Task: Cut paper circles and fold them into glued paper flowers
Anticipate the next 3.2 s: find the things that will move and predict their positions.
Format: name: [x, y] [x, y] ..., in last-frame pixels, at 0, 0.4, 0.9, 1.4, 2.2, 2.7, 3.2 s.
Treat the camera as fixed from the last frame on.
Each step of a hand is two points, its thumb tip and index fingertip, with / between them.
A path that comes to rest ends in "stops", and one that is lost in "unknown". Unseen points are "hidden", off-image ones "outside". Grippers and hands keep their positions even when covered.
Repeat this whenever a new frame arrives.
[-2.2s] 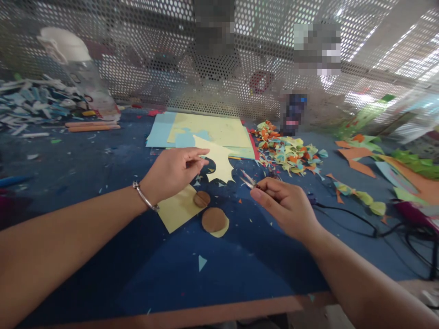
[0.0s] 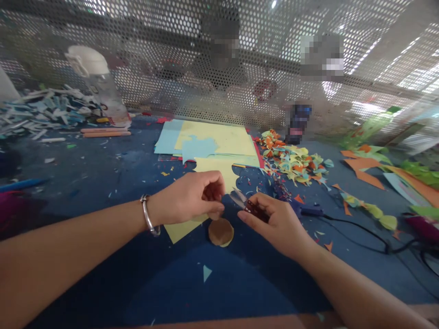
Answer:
small thread snips: [247, 206] [244, 203] [246, 207] [243, 208] [241, 206] [243, 205] [254, 194]
small brown cardboard circle template: [211, 194] [230, 213] [231, 212] [230, 213] [229, 212] [230, 211] [239, 199]
light blue paper scrap with scalloped edges: [199, 147] [199, 147] [199, 147] [202, 146] [204, 144] [201, 103] [226, 175]
left hand: [222, 211]/[220, 201] [239, 206]/[222, 191] [191, 154]/[181, 141] [195, 155]/[199, 130] [202, 152]/[201, 136] [200, 109]/[193, 102] [227, 183]/[227, 182]
right hand: [239, 213]/[251, 219] [237, 209]/[242, 215] [239, 212]/[246, 217] [238, 215]/[244, 220] [239, 215]/[243, 219] [239, 211]/[244, 217] [247, 200]/[251, 207]

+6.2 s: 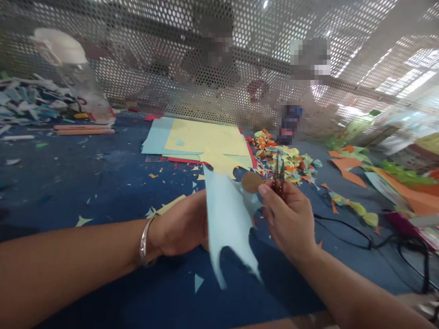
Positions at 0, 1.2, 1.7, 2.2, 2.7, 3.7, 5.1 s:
small thread snips: [278, 179] [262, 186] [257, 188] [256, 191] [258, 189] [240, 194] [242, 191]
small brown cardboard circle template: [252, 183] [239, 193] [236, 196] [233, 199] [227, 197] [224, 187] [227, 190]
light blue paper scrap with scalloped edges: [230, 218] [227, 170] [226, 170] [225, 170] [222, 168] [203, 162] [215, 159]
left hand: [241, 193]/[256, 214] [223, 175]/[235, 173] [228, 176]/[238, 175] [238, 196]/[246, 188] [236, 198]/[233, 199] [233, 185]/[231, 184] [233, 188]/[232, 188]
right hand: [261, 184]/[264, 190] [248, 195]/[250, 195] [243, 195]/[246, 199] [241, 199]/[245, 204] [245, 196]/[249, 203] [244, 194]/[244, 215] [245, 192]/[249, 215]

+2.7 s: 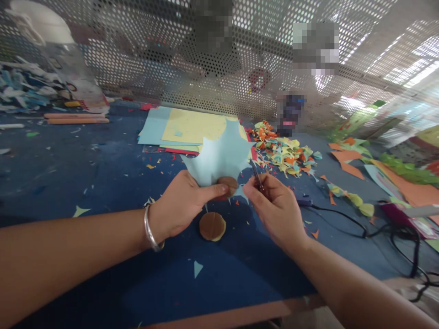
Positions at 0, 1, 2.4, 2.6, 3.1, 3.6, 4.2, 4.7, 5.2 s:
small thread snips: [258, 179] [240, 184] [242, 181] [242, 182] [242, 181] [242, 182] [242, 183] stops
small brown cardboard circle template: [227, 187] [224, 177] [227, 180] [228, 181] [228, 182] [229, 183] [226, 181] [226, 181] [225, 185]
light blue paper scrap with scalloped edges: [222, 158] [202, 151] [215, 148] [218, 151] [219, 151] [220, 152] [229, 150] [234, 151] [238, 156]
left hand: [236, 188]/[233, 189] [233, 174]/[230, 174] [233, 178]/[232, 178] [233, 180]/[232, 184] [233, 181]/[232, 182] [235, 180]/[233, 178] [232, 181]/[230, 179] [229, 186]/[229, 153] [227, 190]/[227, 167]
right hand: [245, 186]/[249, 193] [244, 184]/[243, 206] [245, 182]/[248, 205] [246, 184]/[248, 206] [246, 183]/[248, 204] [245, 183]/[248, 206] [246, 185]/[250, 207] stops

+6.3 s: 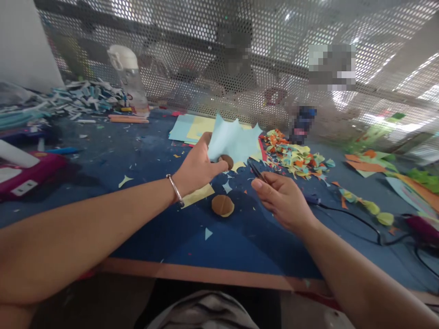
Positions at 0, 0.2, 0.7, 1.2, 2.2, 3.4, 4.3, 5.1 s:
small thread snips: [257, 172] [255, 179] [267, 174] [254, 172] [256, 174] [254, 174] hidden [258, 179]
small brown cardboard circle template: [225, 163] [238, 181] [247, 174] [238, 165] [244, 175] [240, 172] [239, 177] [239, 184]
light blue paper scrap with scalloped edges: [235, 142] [251, 155] [259, 150] [253, 144] [266, 157] [266, 169] [260, 177] [261, 166]
left hand: [228, 164]/[225, 145] [238, 182]/[243, 159] [255, 176]/[240, 181] [247, 165]/[233, 170] [255, 177]/[248, 183] [245, 176]/[242, 179] [239, 181]/[237, 185] [240, 190]/[236, 194]
right hand: [251, 178]/[261, 193] [244, 185]/[249, 189] [252, 179]/[258, 187] [258, 171]/[253, 192] [259, 173]/[262, 197] [258, 176]/[261, 198] [256, 179]/[261, 200] [245, 188]/[254, 189]

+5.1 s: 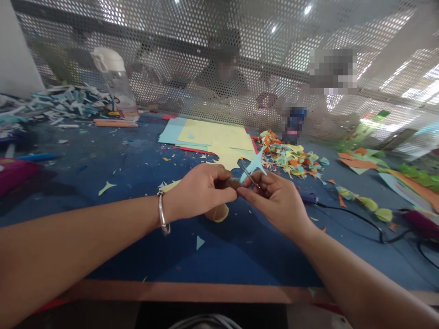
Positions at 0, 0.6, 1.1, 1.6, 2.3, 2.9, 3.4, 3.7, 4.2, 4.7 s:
small thread snips: [252, 179] [260, 172] [253, 166] [252, 172] [255, 164] [256, 162] [253, 175] [251, 178] stops
small brown cardboard circle template: [232, 186] [237, 181] [235, 173] [234, 172] [221, 151] [233, 173] [237, 176] [239, 181] stops
light blue paper scrap with scalloped edges: [254, 165] [250, 170] [268, 160] [267, 163] [268, 157] [257, 173] stops
left hand: [233, 192]/[229, 197] [246, 184]/[239, 188] [244, 175]/[240, 177] [242, 173]/[240, 176] [226, 152]/[222, 156] [241, 173]/[238, 178] [243, 177]/[243, 182] [246, 182]/[245, 186] stops
right hand: [238, 189]/[249, 191] [244, 180]/[248, 184] [257, 169]/[250, 187] [256, 175]/[256, 195] [257, 167]/[248, 181] [259, 164]/[250, 176] [257, 178]/[257, 198] [255, 180]/[258, 200] [256, 181]/[262, 202] [256, 180]/[265, 203]

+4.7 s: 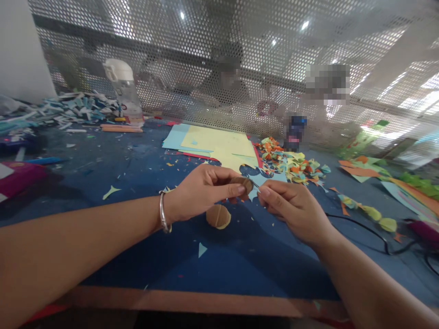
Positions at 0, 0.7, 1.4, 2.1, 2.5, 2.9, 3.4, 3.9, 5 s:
left hand: [247, 190]/[250, 195] [247, 187]/[241, 187] [247, 187]/[241, 186] [248, 190]/[244, 189] [245, 182]/[238, 181] [249, 190]/[245, 188] [249, 189]/[246, 188] [248, 189]/[246, 189] [240, 187]/[239, 178]
right hand: [259, 187]/[268, 210] [257, 183]/[256, 199] [252, 190]/[256, 206] [255, 188]/[259, 207] [253, 189]/[257, 203] [252, 191]/[257, 207] [255, 188]/[260, 209] [255, 187]/[262, 207] [256, 185]/[261, 202]

